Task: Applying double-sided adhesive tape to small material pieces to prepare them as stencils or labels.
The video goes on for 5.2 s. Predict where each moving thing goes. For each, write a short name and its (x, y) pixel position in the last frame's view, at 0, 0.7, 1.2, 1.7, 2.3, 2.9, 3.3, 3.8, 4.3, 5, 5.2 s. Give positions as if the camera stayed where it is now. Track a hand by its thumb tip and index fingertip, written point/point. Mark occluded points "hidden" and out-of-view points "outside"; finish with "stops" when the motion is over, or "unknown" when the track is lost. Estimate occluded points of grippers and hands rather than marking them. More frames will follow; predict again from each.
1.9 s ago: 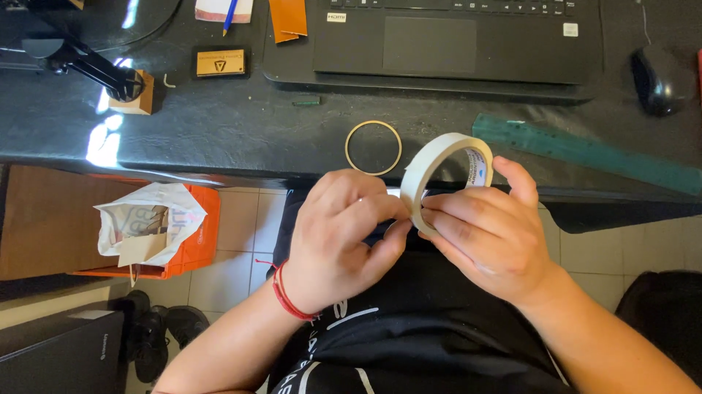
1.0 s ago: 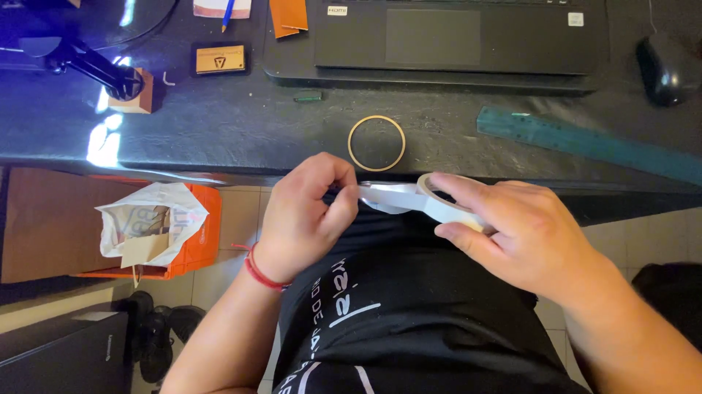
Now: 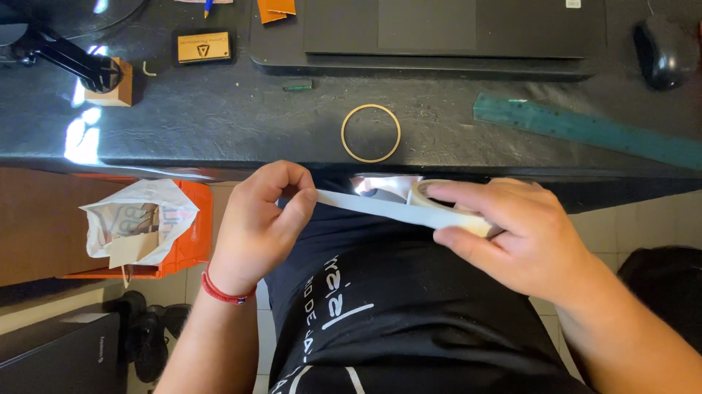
roll of white adhesive tape: (452, 209) (468, 252) (465, 241) (466, 228) (474, 239) (476, 250) (442, 250) (428, 221) (426, 221) (429, 222) (437, 224)
left hand: (306, 194)/(306, 201) (354, 220)/(355, 218) (417, 272)/(405, 227) (402, 224)/(394, 230) (425, 225)/(420, 228) (440, 244)/(433, 228) (438, 243)/(434, 239) (424, 221)/(423, 222) (432, 232)/(429, 231) (429, 226)/(425, 225) (438, 243)/(423, 218)
right hand: (436, 233)/(435, 193) (503, 306)/(510, 251) (501, 287)/(500, 233) (487, 269)/(487, 231) (515, 284)/(525, 257) (511, 300)/(530, 292) (454, 295)/(469, 192) (435, 272)/(454, 189) (433, 266)/(452, 185) (442, 276)/(462, 206) (443, 279)/(469, 216)

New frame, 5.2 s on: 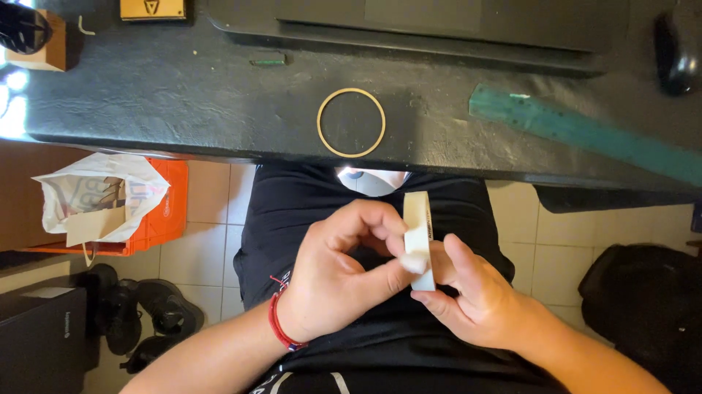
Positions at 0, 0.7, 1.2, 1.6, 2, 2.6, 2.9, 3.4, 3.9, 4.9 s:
roll of white adhesive tape: (419, 240) (420, 242) (436, 264) (430, 254) (427, 244) (432, 247) (437, 256) (465, 263) (417, 264) (446, 253)
left hand: (418, 264)/(404, 235) (383, 275)/(399, 207) (397, 275)/(385, 243) (387, 314)/(408, 293) (400, 287)/(420, 274) (388, 258)/(392, 265) (339, 204)/(348, 204) (316, 177)/(322, 189) (355, 222)/(391, 232) (429, 275)/(433, 245)
right hand: (422, 296)/(457, 237) (432, 281)/(480, 237) (466, 320)/(494, 247) (456, 309)/(489, 243) (445, 299)/(474, 235) (448, 304)/(467, 242) (463, 312)/(481, 246) (500, 309)/(501, 233) (463, 285)/(451, 232) (454, 237)/(442, 255)

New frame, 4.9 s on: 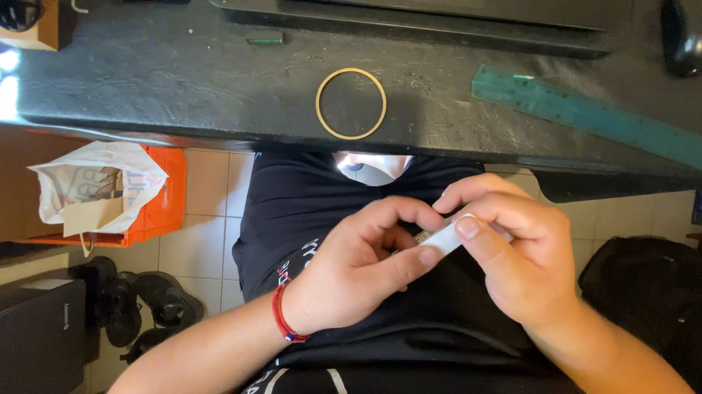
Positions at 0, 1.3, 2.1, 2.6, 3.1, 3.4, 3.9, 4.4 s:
roll of white adhesive tape: (452, 235) (437, 244) (427, 239) (427, 236) (405, 242) (402, 234) (389, 252) (388, 287)
left hand: (435, 258)/(439, 228) (399, 284)/(411, 290) (406, 279)/(383, 276) (407, 270)/(388, 261) (383, 241)/(386, 212) (389, 252)/(384, 204) (333, 252)/(323, 215) (346, 246)/(369, 203)
right hand: (461, 219)/(447, 239) (479, 201)/(468, 224) (527, 224)/(509, 229) (530, 228)/(506, 227) (476, 167)/(471, 184) (480, 170)/(474, 189) (469, 212)/(463, 224) (430, 257)/(394, 234)

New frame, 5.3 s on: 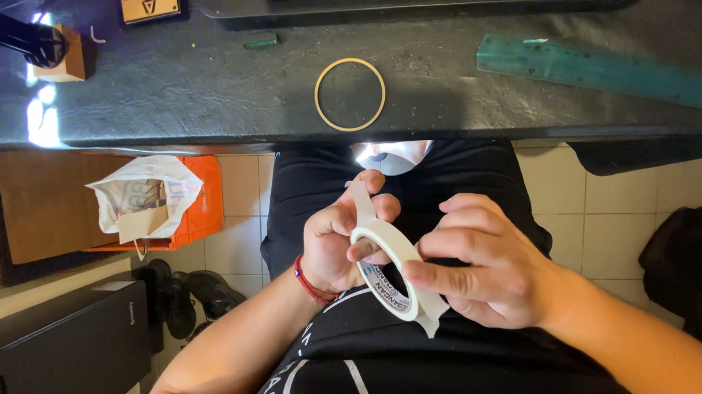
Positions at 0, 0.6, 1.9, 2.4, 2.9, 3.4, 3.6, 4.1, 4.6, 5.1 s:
roll of white adhesive tape: (389, 270) (386, 253) (414, 239) (422, 238) (452, 224) (348, 50) outside outside hidden hidden
torn strip of white tape: hidden hidden (377, 212) (319, 232) (335, 204) (219, 156) (188, 104) (179, 85) (222, 133) (356, 184)
left hand: (359, 230)/(370, 192) (349, 222)/(356, 187) (361, 213)/(365, 208) (316, 222)/(283, 213) (331, 192)/(309, 196) (208, 145)/(198, 144) (175, 102)/(182, 101) (183, 83)/(166, 68) (211, 119)/(223, 117) (332, 186)/(324, 185)
right hand: (442, 278)/(404, 268) (426, 327)/(435, 287) (447, 224)/(418, 202) (451, 213)/(426, 201) (477, 208)/(461, 179) outside outside outside (239, 133)/(246, 119) (389, 170)/(377, 178)

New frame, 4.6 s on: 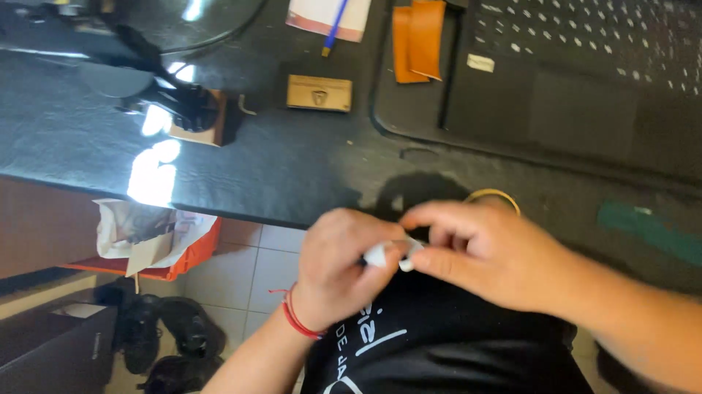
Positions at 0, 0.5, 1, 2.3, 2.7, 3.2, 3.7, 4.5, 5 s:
torn strip of white tape: (393, 253) (519, 329) (601, 381) (588, 370) (570, 374) (570, 375) (568, 362) (571, 381) (568, 381)
left hand: (397, 245)/(403, 242) (539, 353)/(529, 349) outside outside (580, 386)/(578, 376) outside (567, 379)/(564, 382) (574, 380)/(566, 386) (571, 376)/(563, 378)
right hand: (414, 258)/(401, 233) (524, 304)/(507, 305) (582, 345)/(550, 341) (587, 362)/(601, 329) (570, 364)/(592, 336) (553, 347)/(574, 309) (570, 351)/(593, 309) (565, 364)/(588, 320) (568, 367)/(590, 320)

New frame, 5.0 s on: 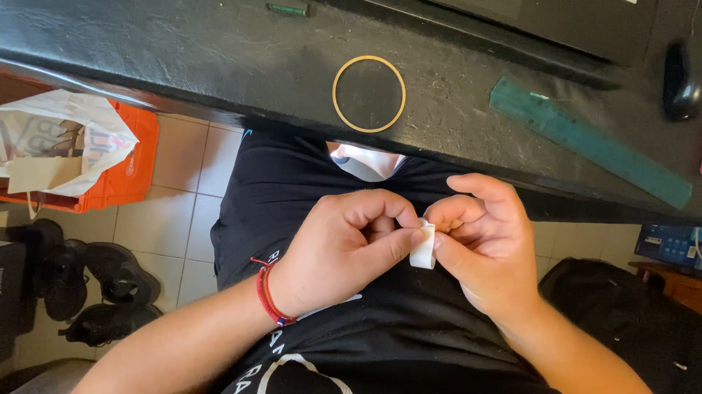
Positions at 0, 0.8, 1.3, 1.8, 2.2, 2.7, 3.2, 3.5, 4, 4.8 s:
torn strip of white tape: (423, 245) (420, 248) (407, 221) (403, 216) (403, 223) (406, 220) (405, 212) (406, 207) (411, 211) (393, 228)
left hand: (422, 234)/(415, 238) (422, 241)/(414, 221) (405, 204)/(389, 214) (401, 198)/(377, 211) (409, 209)/(390, 219) (409, 204)/(391, 212) (403, 194)/(383, 202) (396, 187)/(377, 198) (395, 209)/(382, 211) (421, 255)/(422, 219)
right hand: (431, 238)/(454, 185) (430, 244)/(453, 186) (446, 227)/(431, 225) (420, 244)/(429, 225) (409, 224)/(418, 176) (406, 222)/(420, 167) (410, 224)/(420, 175) (419, 223)/(430, 174) (421, 218)/(413, 239) (421, 220)/(429, 253)

